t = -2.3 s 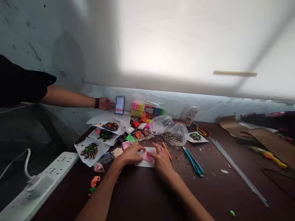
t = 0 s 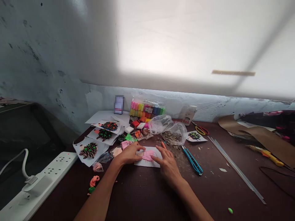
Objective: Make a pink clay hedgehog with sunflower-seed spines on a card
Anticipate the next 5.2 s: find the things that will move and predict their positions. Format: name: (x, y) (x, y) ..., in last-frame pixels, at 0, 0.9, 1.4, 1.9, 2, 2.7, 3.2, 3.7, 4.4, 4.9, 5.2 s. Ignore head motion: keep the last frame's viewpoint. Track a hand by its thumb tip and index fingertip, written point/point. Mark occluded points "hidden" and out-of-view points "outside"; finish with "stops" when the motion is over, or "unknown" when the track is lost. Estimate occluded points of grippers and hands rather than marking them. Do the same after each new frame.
left hand: (141, 157)/(145, 150) (140, 157)/(145, 150) (147, 156)/(151, 158) (149, 157)/(152, 156) (150, 161)/(154, 152) (149, 163)/(152, 146) (150, 163)/(153, 154) (151, 163)/(152, 156) stops
right hand: (159, 161)/(149, 157) (158, 159)/(151, 155) (161, 158)/(151, 154) (160, 157)/(151, 150) (160, 158)/(151, 151) (157, 158)/(149, 150) (156, 159)/(150, 151) (156, 159)/(151, 152) (157, 159)/(153, 155) stops

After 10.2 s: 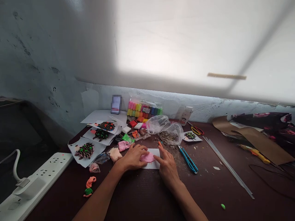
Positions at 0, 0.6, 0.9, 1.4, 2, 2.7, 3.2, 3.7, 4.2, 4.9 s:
right hand: (159, 159)/(152, 157) (157, 161)/(150, 161) (152, 165)/(148, 163) (159, 162)/(149, 157) (150, 162)/(148, 159) (149, 160)/(149, 157) (150, 159)/(148, 154) (150, 162)/(148, 156) (153, 160)/(151, 157) (154, 161)/(151, 158)

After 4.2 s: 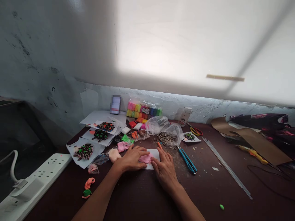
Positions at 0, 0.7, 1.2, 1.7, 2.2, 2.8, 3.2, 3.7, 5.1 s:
left hand: (146, 165)/(150, 155) (146, 166)/(150, 157) (146, 167)/(151, 158) (144, 159)/(150, 155) (143, 157)/(148, 157) (144, 157)/(148, 158) (144, 157)/(149, 155) (143, 156)/(149, 154) (140, 165)/(149, 153)
right hand: (152, 160)/(150, 157) (153, 161)/(150, 158) (155, 160)/(151, 157) (156, 163)/(151, 160) (152, 166)/(147, 161) (150, 168)/(145, 162) (153, 164)/(148, 163) (148, 160)/(149, 158) (147, 155)/(146, 153)

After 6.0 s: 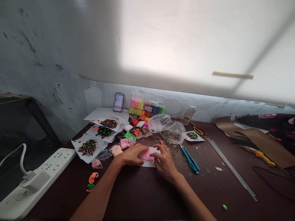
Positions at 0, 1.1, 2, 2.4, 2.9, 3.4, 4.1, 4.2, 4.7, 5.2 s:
left hand: (143, 162)/(150, 150) (143, 163)/(151, 152) (144, 158)/(150, 154) (146, 153)/(150, 154) (144, 152)/(150, 152) (142, 153)/(150, 154) (141, 150)/(149, 146) stops
right hand: (155, 158)/(148, 156) (148, 157)/(150, 153) (150, 155)/(154, 150) (154, 156)/(158, 149) (158, 154)/(161, 149) (158, 153)/(162, 148) (157, 158)/(147, 153) (156, 158)/(147, 154) (153, 156)/(145, 153) (153, 154)/(145, 149)

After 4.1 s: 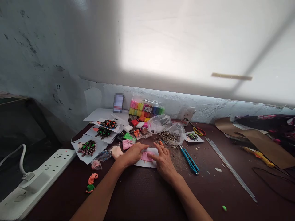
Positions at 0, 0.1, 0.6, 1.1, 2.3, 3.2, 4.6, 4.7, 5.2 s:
left hand: (141, 151)/(149, 147) (141, 151)/(148, 147) (140, 151)/(147, 147) (140, 151)/(147, 146) (140, 151)/(147, 146) (139, 147)/(145, 144) (139, 147)/(141, 148) (139, 146)/(142, 148) (139, 144)/(142, 145)
right hand: (157, 159)/(147, 154) (155, 158)/(146, 155) (153, 157)/(145, 154) (153, 155)/(144, 150) (151, 156)/(145, 153) (150, 156)/(144, 152) (152, 155)/(146, 152) (151, 156)/(146, 152) (153, 153)/(146, 150)

